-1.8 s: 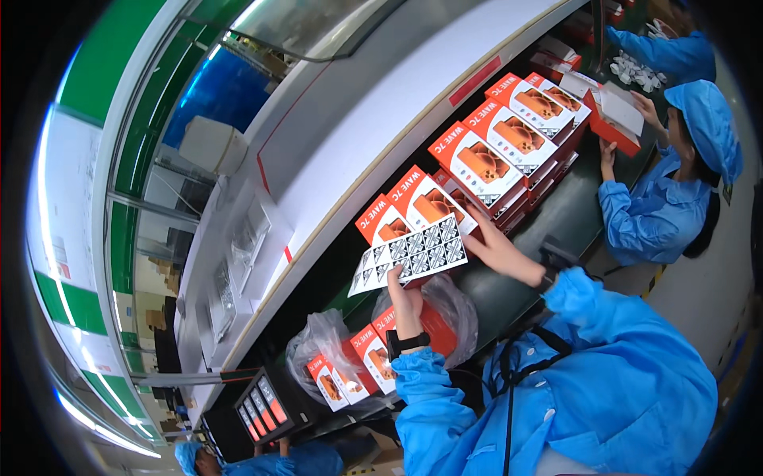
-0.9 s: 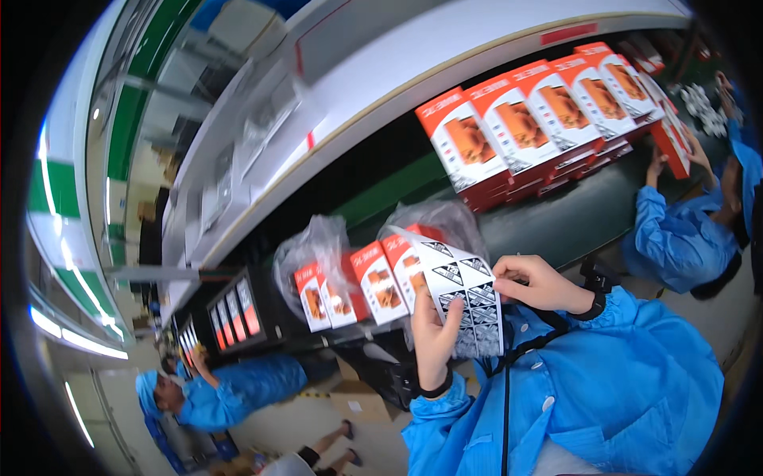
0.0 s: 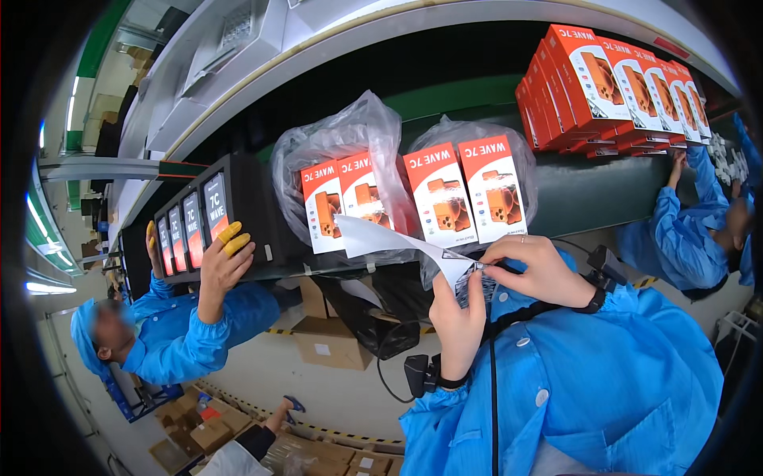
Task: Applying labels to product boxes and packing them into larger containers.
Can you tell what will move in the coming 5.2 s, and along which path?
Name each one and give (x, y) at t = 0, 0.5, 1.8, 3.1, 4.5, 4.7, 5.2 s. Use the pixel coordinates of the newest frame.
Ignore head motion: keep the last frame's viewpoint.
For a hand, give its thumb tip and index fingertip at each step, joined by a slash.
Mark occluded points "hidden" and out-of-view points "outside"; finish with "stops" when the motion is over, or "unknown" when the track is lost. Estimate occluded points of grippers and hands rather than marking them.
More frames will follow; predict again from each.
sheet of triangular labels: (439, 258) (444, 251) (458, 267) (412, 279) (394, 320) (388, 314) (366, 315)
left hand: (477, 273)/(458, 268) (463, 266)/(453, 265) (468, 282)/(458, 287) (445, 307)/(433, 303) (409, 330)/(392, 325) (411, 325)/(394, 320) (393, 317)/(383, 313)
right hand: (491, 274)/(489, 263) (493, 260)/(494, 253) (490, 263)/(506, 246) (466, 301)/(466, 292) (444, 284)/(446, 270) (427, 313)/(421, 302) (405, 310)/(401, 300)

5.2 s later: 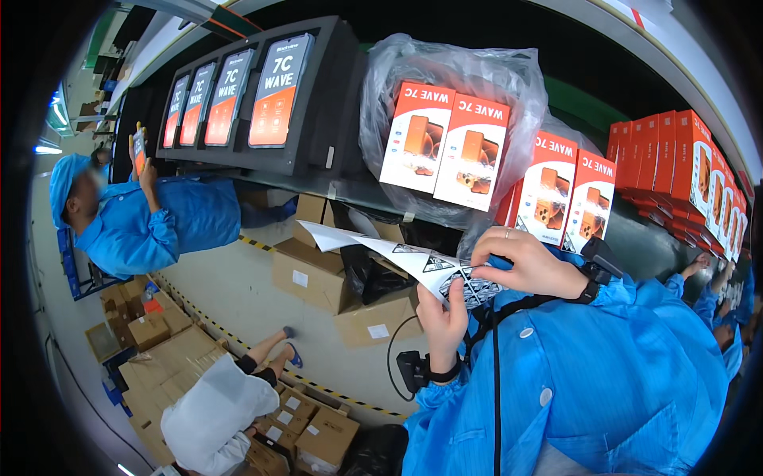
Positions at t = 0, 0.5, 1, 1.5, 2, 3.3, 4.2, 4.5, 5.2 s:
sheet of triangular labels: (423, 267) (383, 235) (376, 222) (404, 222) (354, 242) (344, 236) (379, 212) (455, 168) (578, 201)
bunch of orange phone boxes: (447, 145) (447, 145) (447, 145) (447, 145) (447, 145) (447, 145) (456, 153) (580, 150) (649, 217)
left hand: (456, 279)/(442, 270) (402, 247)/(387, 244) (395, 236)/(383, 232) (406, 247)/(397, 237) (394, 256)/(394, 244) (362, 244)/(350, 237) (379, 217)/(378, 184) (503, 189)/(498, 184) (592, 239)/(584, 223)
right hand: (478, 277)/(479, 264) (453, 202)/(456, 199) (452, 191)/(455, 189) (427, 227)/(443, 209) (401, 253)/(398, 240) (406, 175)/(413, 166) (499, 226)/(531, 162) (615, 218)/(635, 192) (665, 282)/(674, 246)

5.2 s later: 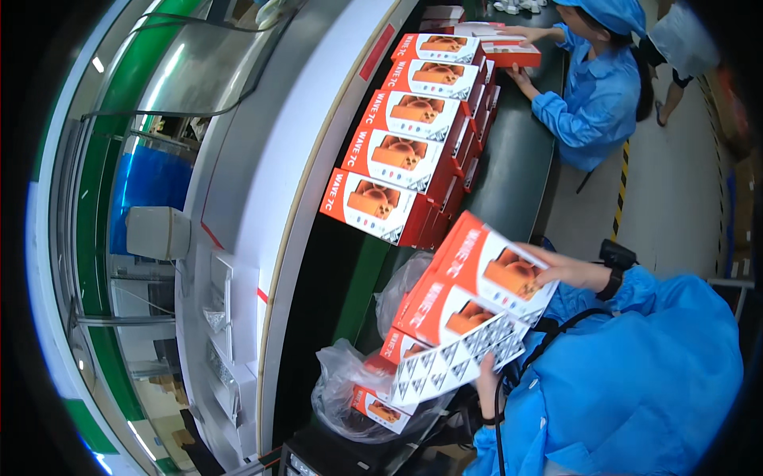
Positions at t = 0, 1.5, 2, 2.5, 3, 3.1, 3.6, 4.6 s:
sheet of triangular labels: (455, 361) (509, 338) (471, 401) (458, 433) (460, 428) (460, 427) (463, 422) (448, 427)
bunch of orange phone boxes: (477, 292) (538, 206) stops
left hand: (487, 354)/(482, 340) (545, 322)/(521, 331) (504, 387)/(493, 390) (478, 428)/(473, 429) (481, 423)/(478, 423) (482, 423)/(477, 423) (481, 418)/(479, 419) (479, 426)/(475, 427)
right hand: (536, 286)/(510, 248) (551, 310)/(540, 306) (505, 380)/(502, 374) (485, 365)/(485, 361) (485, 358)/(485, 355) (485, 358)/(486, 355) (483, 385)/(478, 374) (481, 415)/(479, 410)

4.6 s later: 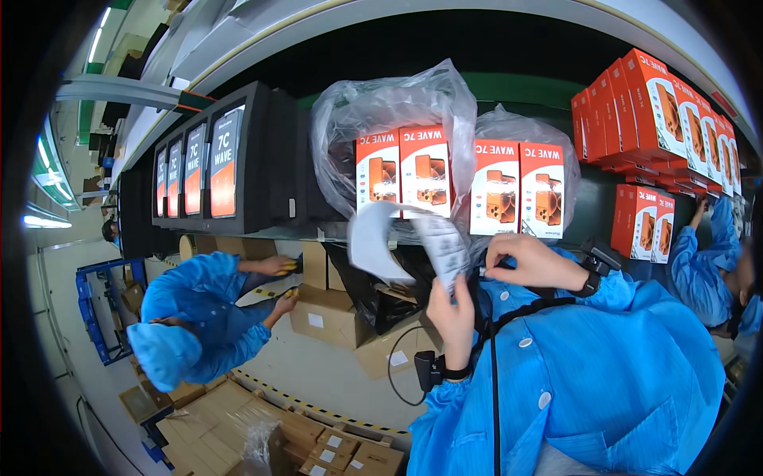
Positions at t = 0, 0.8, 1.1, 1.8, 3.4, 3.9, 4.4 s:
sheet of triangular labels: (429, 240) (403, 269) (425, 282) (426, 282) (367, 248) (355, 242) (333, 260)
left hand: (460, 279)/(452, 273) (435, 285)/(426, 280) (447, 291)/(433, 280) (473, 297)/(463, 290) (388, 263)/(382, 258) (385, 266)/(382, 258) (383, 269)/(383, 259)
right hand: (491, 271)/(494, 264) (484, 229)/(487, 229) (486, 257)/(497, 244) (490, 296)/(494, 286) (399, 239)/(408, 240) (394, 263)/(389, 250) (394, 265)/(392, 259)

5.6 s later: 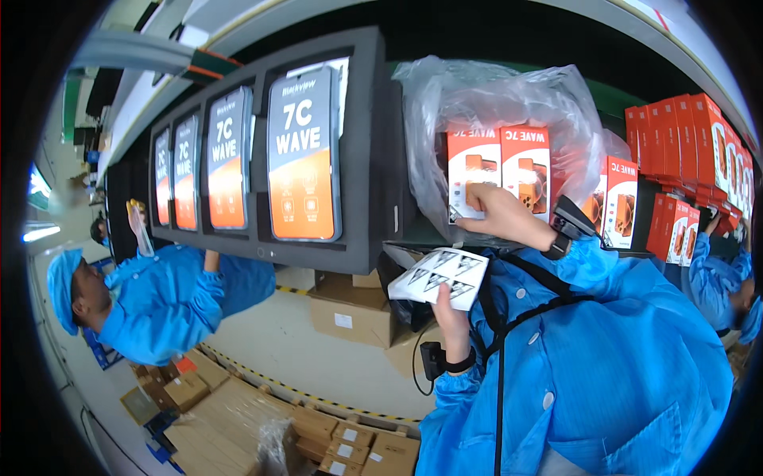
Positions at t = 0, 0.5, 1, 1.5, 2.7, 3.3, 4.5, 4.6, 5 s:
sheet of triangular labels: (444, 277) (417, 190) (506, 238) (560, 176) (692, 264) hidden (621, 267) (586, 268) (570, 289)
bunch of orange phone boxes: (498, 174) (494, 156) (635, 189) (629, 174) (705, 242) stops
left hand: (438, 282)/(441, 264) (421, 185)/(429, 178) (532, 251)/(529, 237) (574, 191)/(562, 177) (687, 291)/(684, 280) (647, 307)/(656, 293) (621, 276)/(617, 260) (594, 274)/(588, 270) (574, 296)/(567, 294)
right hand: (467, 220)/(480, 208) (514, 192)/(530, 153) (668, 256)/(677, 210) (654, 206)/(641, 169) (703, 284)/(696, 275) (651, 312)/(655, 299) (633, 269)/(635, 265) (626, 272)/(627, 266) (589, 233)/(588, 232)

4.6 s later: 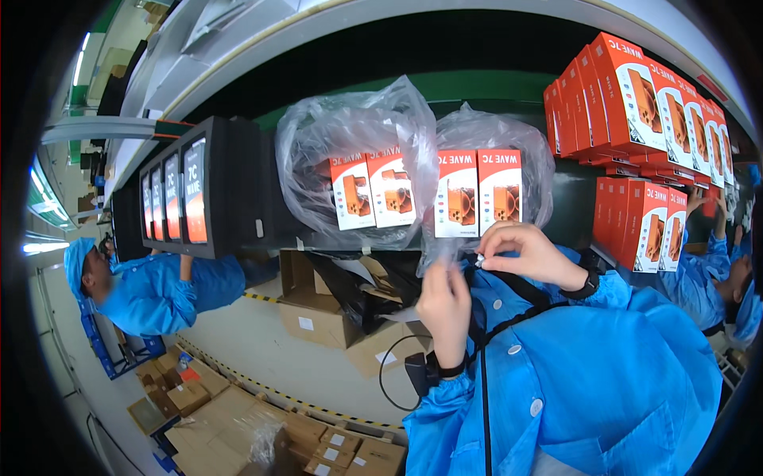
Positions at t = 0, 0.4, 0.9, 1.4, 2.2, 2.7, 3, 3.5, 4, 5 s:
sheet of triangular labels: (439, 262) (434, 283) (436, 280) (439, 281) (461, 296) (446, 298) (420, 302) (417, 300) (413, 298) (397, 290)
left hand: (451, 268)/(443, 263) (438, 290)/(432, 288) (441, 289)/(434, 285) (445, 290)/(438, 287) (464, 293)/(453, 288) (440, 292)/(433, 288) (400, 298)/(400, 298) unknown
right hand: (488, 265)/(490, 259) (493, 232)/(494, 231) (492, 231)/(495, 230) (493, 232)/(501, 227) (478, 289)/(473, 279) (455, 287)/(459, 282) (452, 289)/(452, 282) (457, 239)/(459, 237) (455, 238)/(460, 235) (407, 284)/(403, 275)

